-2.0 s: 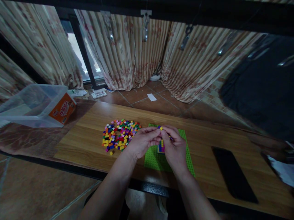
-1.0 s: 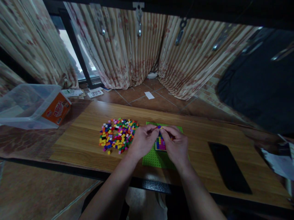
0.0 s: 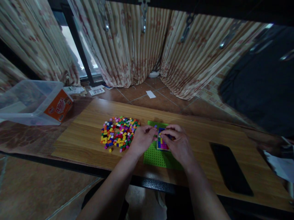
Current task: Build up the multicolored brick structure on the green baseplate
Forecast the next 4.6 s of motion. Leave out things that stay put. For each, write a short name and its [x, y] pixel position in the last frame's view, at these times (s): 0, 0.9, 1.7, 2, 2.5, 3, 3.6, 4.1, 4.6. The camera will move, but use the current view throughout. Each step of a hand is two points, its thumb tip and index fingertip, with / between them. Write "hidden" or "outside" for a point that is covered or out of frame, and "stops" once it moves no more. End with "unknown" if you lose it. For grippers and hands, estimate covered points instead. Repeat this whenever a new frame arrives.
small purple brick: hidden [156, 127] [163, 129] [167, 129] [162, 134] hidden hidden hidden hidden
left hand: [156, 128]/[158, 133] [157, 130]/[159, 135] [163, 133]/[165, 137] [159, 131]/[160, 136] [157, 130]/[159, 135] [158, 130]/[160, 135] stops
right hand: [162, 134]/[160, 135] [162, 134]/[158, 136] [166, 131]/[161, 130] [169, 131]/[165, 130] [163, 134]/[162, 136] [164, 135]/[163, 136] [165, 133]/[165, 135] [164, 133]/[165, 134] [162, 132]/[164, 133]

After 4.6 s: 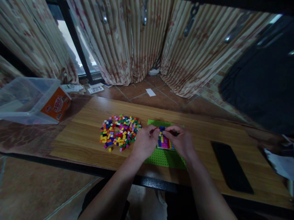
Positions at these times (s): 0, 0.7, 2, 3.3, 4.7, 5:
small red brick: [158, 130] [163, 127] [165, 134] hidden hidden hidden
left hand: [159, 129]/[161, 135] [163, 129]/[166, 129] [164, 131]/[161, 129] [126, 113]/[126, 112] [158, 135]/[162, 138] [157, 135]/[162, 139]
right hand: [163, 131]/[164, 132] [168, 130]/[165, 128] [167, 133]/[167, 135] [135, 147]/[131, 150] [163, 136]/[158, 131] [163, 136]/[159, 128]

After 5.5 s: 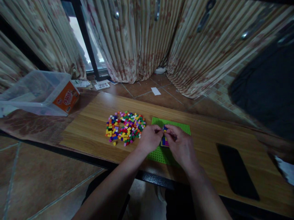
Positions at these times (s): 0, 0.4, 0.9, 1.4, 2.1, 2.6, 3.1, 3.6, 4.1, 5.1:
left hand: [161, 133]/[165, 136] [161, 133]/[165, 136] [164, 131]/[166, 136] [164, 131]/[165, 137] [157, 126]/[159, 132] [131, 130]/[137, 128] [140, 126]/[143, 127] [169, 138]/[167, 135] [161, 131]/[162, 134] [166, 131]/[165, 135]
right hand: [167, 133]/[163, 127] [167, 134]/[164, 127] [167, 133]/[165, 125] [168, 133]/[165, 126] [170, 131]/[168, 127] [174, 129]/[171, 127] [177, 128]/[173, 127] [165, 136]/[160, 134] [173, 133]/[171, 132] [169, 132]/[169, 132]

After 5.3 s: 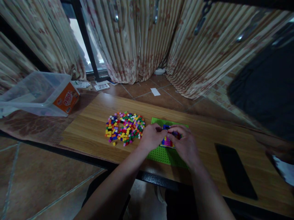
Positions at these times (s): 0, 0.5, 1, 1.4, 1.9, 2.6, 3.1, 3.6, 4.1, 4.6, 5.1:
left hand: [166, 131]/[164, 135] [166, 131]/[165, 134] [144, 115]/[146, 121] [139, 114]/[141, 119] [140, 116]/[142, 120] [156, 128]/[159, 131] [162, 132]/[165, 135] [163, 132]/[165, 134] [163, 136]/[165, 135] [147, 122]/[149, 122] [139, 116]/[140, 116]
right hand: [169, 133]/[168, 132] [168, 134]/[168, 133] [157, 134]/[154, 134] [143, 138]/[140, 136] [140, 133]/[137, 134] [171, 134]/[170, 133] [169, 133]/[167, 132] [170, 132]/[170, 131] [169, 132]/[171, 131] [172, 129]/[173, 129] [142, 140]/[136, 141]

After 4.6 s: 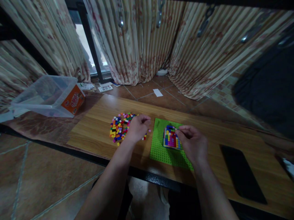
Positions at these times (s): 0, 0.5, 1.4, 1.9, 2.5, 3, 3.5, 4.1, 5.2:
small white brick: hidden [143, 138] [145, 139] [175, 135] stops
left hand: [151, 122]/[153, 123] [143, 117]/[144, 117] [146, 120]/[148, 120] [158, 128]/[160, 131] [163, 133]/[166, 136] [164, 134]/[167, 137] [165, 137]/[168, 138] [160, 130]/[163, 133] [146, 121]/[149, 122]
right hand: [176, 130]/[177, 130] [145, 141]/[140, 141] [149, 138]/[146, 140] [177, 136]/[175, 137] [174, 136]/[173, 135] [175, 133]/[175, 132] [174, 133]/[177, 127] [177, 130]/[180, 126] [150, 138]/[145, 136]

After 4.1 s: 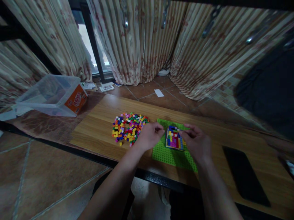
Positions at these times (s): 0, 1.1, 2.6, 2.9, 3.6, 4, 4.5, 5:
small red brick: hidden [149, 135] [169, 136] [169, 136] [170, 136] [170, 136] hidden hidden
left hand: [162, 131]/[165, 133] [149, 121]/[151, 122] [166, 134]/[168, 139] [166, 134]/[168, 139] [166, 135]/[168, 139] [166, 134]/[168, 140] [166, 135]/[168, 141] [165, 133]/[168, 138]
right hand: [179, 130]/[182, 126] [152, 138]/[147, 136] [173, 137]/[168, 129] [172, 137]/[168, 128] [173, 135]/[170, 131] [172, 135]/[168, 131] [172, 134]/[166, 133] [180, 130]/[180, 130]

